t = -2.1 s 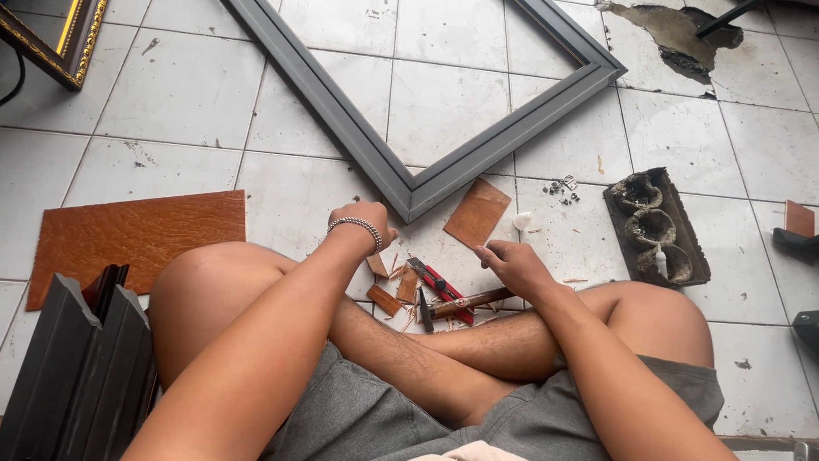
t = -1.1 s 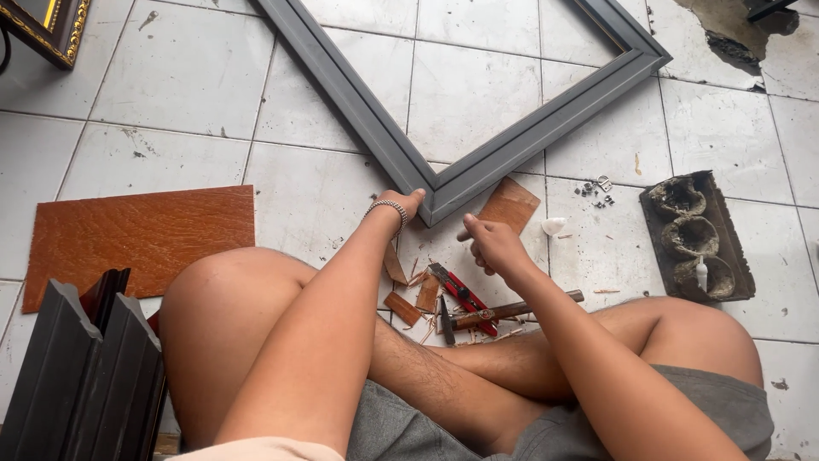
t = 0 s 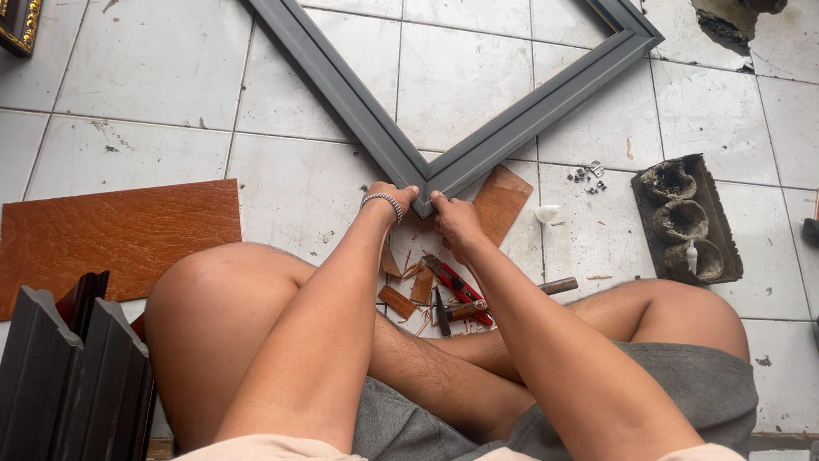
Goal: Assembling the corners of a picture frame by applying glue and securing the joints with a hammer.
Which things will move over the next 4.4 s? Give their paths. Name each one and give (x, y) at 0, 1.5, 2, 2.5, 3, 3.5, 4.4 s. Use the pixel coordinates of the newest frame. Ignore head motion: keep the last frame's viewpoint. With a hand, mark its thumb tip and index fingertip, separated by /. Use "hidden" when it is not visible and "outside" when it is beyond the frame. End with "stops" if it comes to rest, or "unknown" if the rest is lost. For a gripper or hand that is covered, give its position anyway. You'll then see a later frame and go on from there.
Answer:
right hand: (436, 194)/(441, 206) (432, 197)/(432, 213) (425, 201)/(432, 222) (405, 225)/(427, 225) (440, 196)/(431, 217) (438, 196)/(429, 215) (428, 197)/(425, 214)

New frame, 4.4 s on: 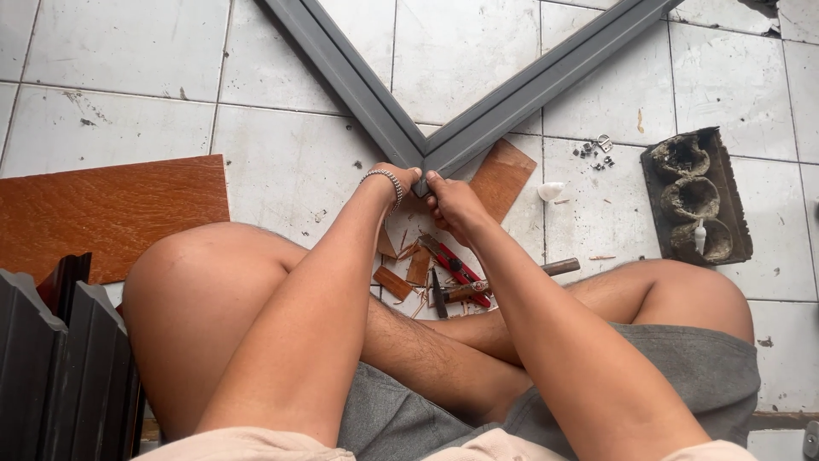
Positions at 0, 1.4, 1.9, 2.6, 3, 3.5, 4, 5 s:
gray picture frame: (425, 160) (426, 184) (426, 184) (426, 184) (427, 175) (430, 168) (428, 169) (427, 174)
small brown plywood rectangle: (502, 181) (502, 181) (502, 181) (502, 181) (502, 181) (502, 181) (502, 181) (504, 207)
left hand: (425, 177)/(399, 182) (385, 233)/(373, 240) (393, 219)/(383, 224) (399, 205)/(394, 209) (390, 207)/(390, 211) (403, 162)/(390, 183) (409, 163)/(398, 190) (397, 183)/(386, 189)
right hand: (433, 173)/(429, 191) (611, 242)/(612, 239) (573, 251)/(578, 253) (469, 213)/(466, 202) (440, 207)/(430, 195) (453, 172)/(451, 195) (441, 174)/(443, 199) (473, 245)/(480, 215)

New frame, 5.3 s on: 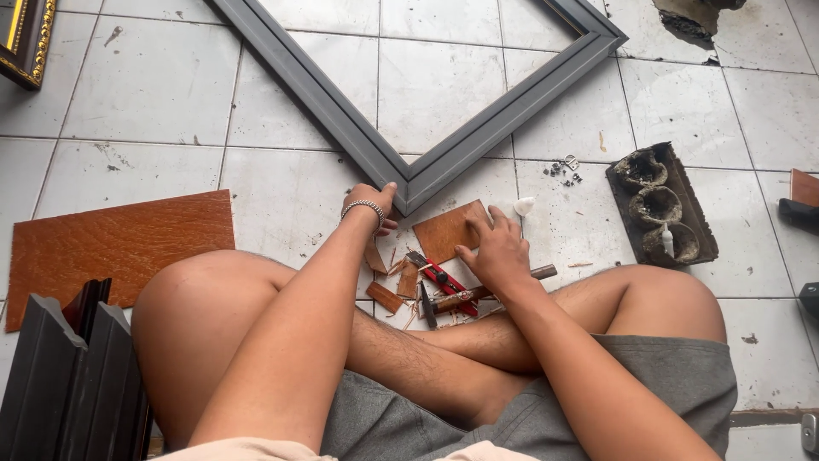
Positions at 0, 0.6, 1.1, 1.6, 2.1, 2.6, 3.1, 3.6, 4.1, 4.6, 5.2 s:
left hand: (391, 189)/(383, 207) (397, 180)/(390, 193) (400, 176)/(393, 191) (400, 178)/(394, 190) (394, 183)/(389, 195) (400, 192)/(393, 214) (403, 191)/(384, 201) (401, 207)/(389, 211) (401, 215)/(396, 223) (367, 164)/(345, 168) (375, 123)/(318, 112)
right hand: (458, 249)/(470, 222) (464, 191)/(451, 200) (458, 188)/(456, 202) (452, 218)/(463, 215) (445, 206)/(457, 215) (427, 191)/(427, 213) (423, 188)/(422, 206) (418, 219)/(419, 236) (481, 208)/(483, 242) (445, 231)/(448, 237) (506, 145)/(461, 108)

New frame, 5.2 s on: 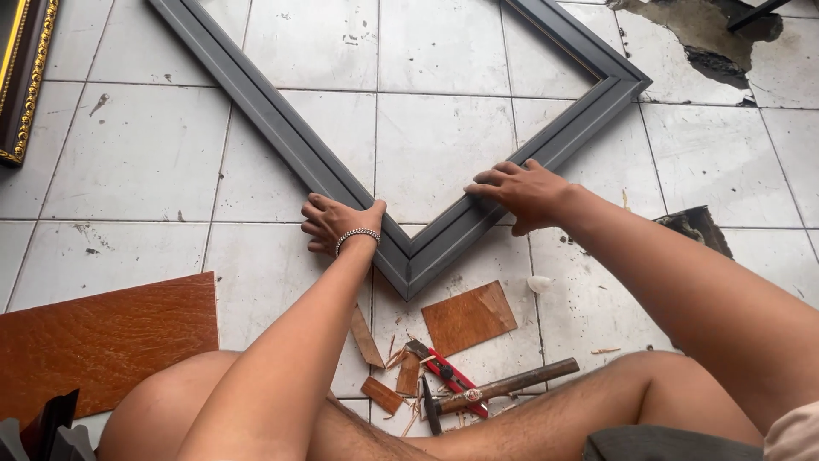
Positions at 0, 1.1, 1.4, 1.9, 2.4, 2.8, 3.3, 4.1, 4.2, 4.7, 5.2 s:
gray picture frame: (411, 266) (401, 195) (410, 204) (391, 216) (373, 198) (476, 157) (491, 110) (430, 121) (395, 118) (337, 138) (303, 132)
left hand: (376, 206)/(315, 197) (350, 170)/(324, 124) (403, 241)/(403, 179) (377, 235)/(399, 188) (335, 207)/(370, 163) (467, 108)/(431, 101) (495, 164)/(460, 128) (347, 154)/(363, 108) (314, 136)/(332, 94) (330, 126)/(315, 156) (300, 134)/(275, 149)
right hand: (521, 230)/(469, 189) (515, 184)/(511, 140) (487, 209)/(490, 168) (497, 123)/(544, 83) (512, 106)/(533, 122) (502, 111)/(502, 143) (521, 123)/(505, 123) (531, 97)/(518, 114) (503, 105)/(492, 120) (439, 145)/(438, 156) (547, 114)/(553, 128)

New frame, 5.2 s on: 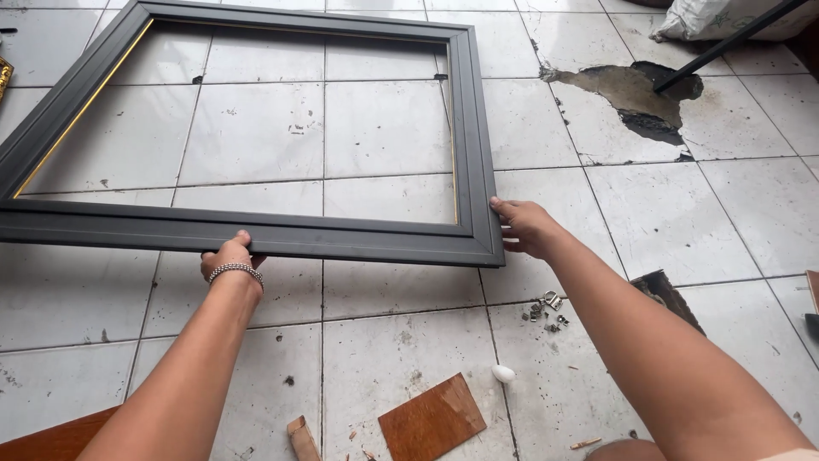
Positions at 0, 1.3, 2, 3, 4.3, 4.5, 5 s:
gray picture frame: (243, 233) (414, 341) (402, 343) stops
small white glue bottle: (503, 374) (503, 374) (503, 374) (420, 337) (419, 347) (420, 354) (420, 358)
left hand: (241, 234)/(218, 251) (337, 313)/(313, 249) (355, 403)/(359, 344) (374, 402)/(368, 343) stops
right hand: (487, 197)/(498, 205) (436, 303)/(451, 316) (517, 307)/(504, 301) (417, 343)/(425, 333) (410, 350)/(425, 351) (409, 357)/(424, 358) (411, 363)/(427, 364)

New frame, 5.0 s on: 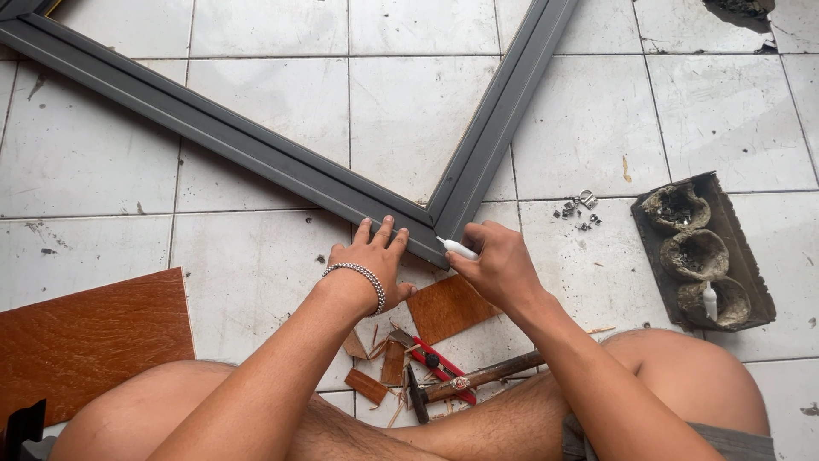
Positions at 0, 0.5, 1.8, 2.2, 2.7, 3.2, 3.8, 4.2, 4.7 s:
small white glue bottle: (459, 250) (461, 260) (480, 273) (536, 254) stops
small brown wood chip: (366, 385) (366, 385) (366, 385) (366, 385) (358, 383) (457, 251) (456, 243) (442, 230) (439, 203)
left hand: (409, 290)/(403, 235) (407, 290)/(403, 235) (408, 291)/(403, 238) (396, 315)/(398, 262) (377, 335)/(373, 303) (405, 313)/(410, 257) stops
right hand: (449, 255)/(464, 257) (452, 264)/(466, 269) (473, 282)/(485, 283) (523, 272)/(553, 242) (361, 402)/(372, 387) (457, 267)/(465, 254) (456, 260)/(462, 250) (439, 245)/(446, 235) (437, 215)/(441, 206)

